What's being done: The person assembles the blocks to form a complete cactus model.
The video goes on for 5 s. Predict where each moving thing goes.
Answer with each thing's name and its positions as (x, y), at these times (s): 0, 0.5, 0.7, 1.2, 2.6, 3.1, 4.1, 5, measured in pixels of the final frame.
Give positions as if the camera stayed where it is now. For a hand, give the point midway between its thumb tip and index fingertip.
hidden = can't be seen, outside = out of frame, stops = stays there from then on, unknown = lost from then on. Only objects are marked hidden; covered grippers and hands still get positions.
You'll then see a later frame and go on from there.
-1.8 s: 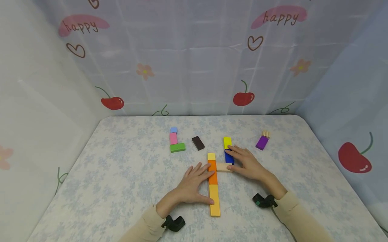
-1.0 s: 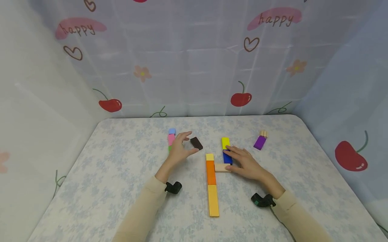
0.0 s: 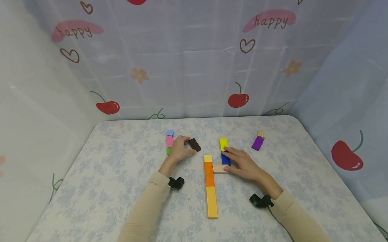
dark brown rectangular block: (195, 145) (196, 143) (201, 141) (206, 146) stops
left hand: (195, 144) (196, 143) (201, 141) (207, 145) (208, 148) (208, 149) (212, 163) unknown

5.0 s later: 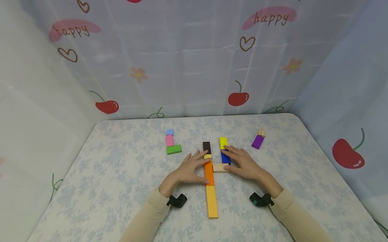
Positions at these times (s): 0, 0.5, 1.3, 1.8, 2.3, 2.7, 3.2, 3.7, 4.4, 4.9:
purple rectangular block: (258, 141) (258, 141) (258, 141) (258, 141) (258, 141) (258, 141) (258, 141) (257, 141) (247, 133) (220, 124)

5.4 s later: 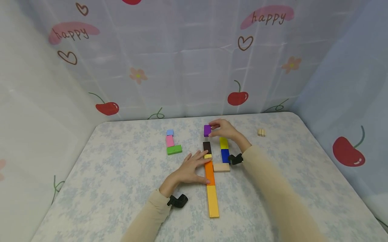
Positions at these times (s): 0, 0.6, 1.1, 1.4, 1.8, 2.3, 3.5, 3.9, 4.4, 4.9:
right hand: (210, 130) (208, 135) (208, 135) (208, 135) (208, 135) (208, 135) (256, 125) (266, 128) (265, 131) (263, 132)

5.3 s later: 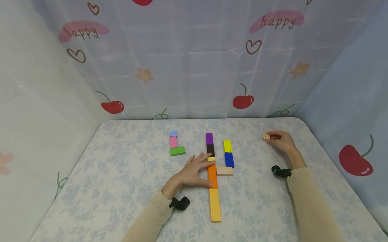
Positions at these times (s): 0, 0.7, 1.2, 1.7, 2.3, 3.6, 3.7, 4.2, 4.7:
small ridged wooden block: (266, 136) (259, 128) (245, 123) (229, 120) (213, 122) (208, 130) stops
right hand: (268, 136) (261, 127) (248, 123) (232, 120) (216, 123) (211, 129) stops

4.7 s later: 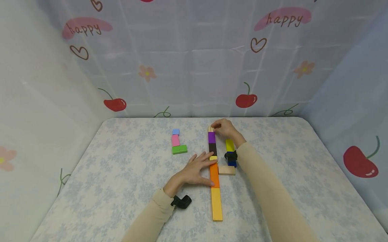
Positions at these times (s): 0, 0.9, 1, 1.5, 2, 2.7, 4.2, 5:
right hand: (215, 128) (230, 128) (232, 132) (238, 153) (234, 158) (231, 161) (231, 161) unknown

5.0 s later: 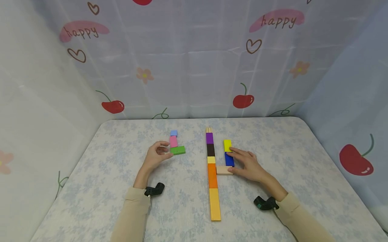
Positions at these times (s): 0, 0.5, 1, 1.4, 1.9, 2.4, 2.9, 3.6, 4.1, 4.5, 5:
green rectangular block: (178, 151) (178, 151) (178, 150) (178, 150) (179, 148) (192, 151) (196, 154) (199, 157) stops
left hand: (173, 150) (174, 151) (174, 151) (174, 151) (176, 149) (188, 152) (192, 154) (195, 157) stops

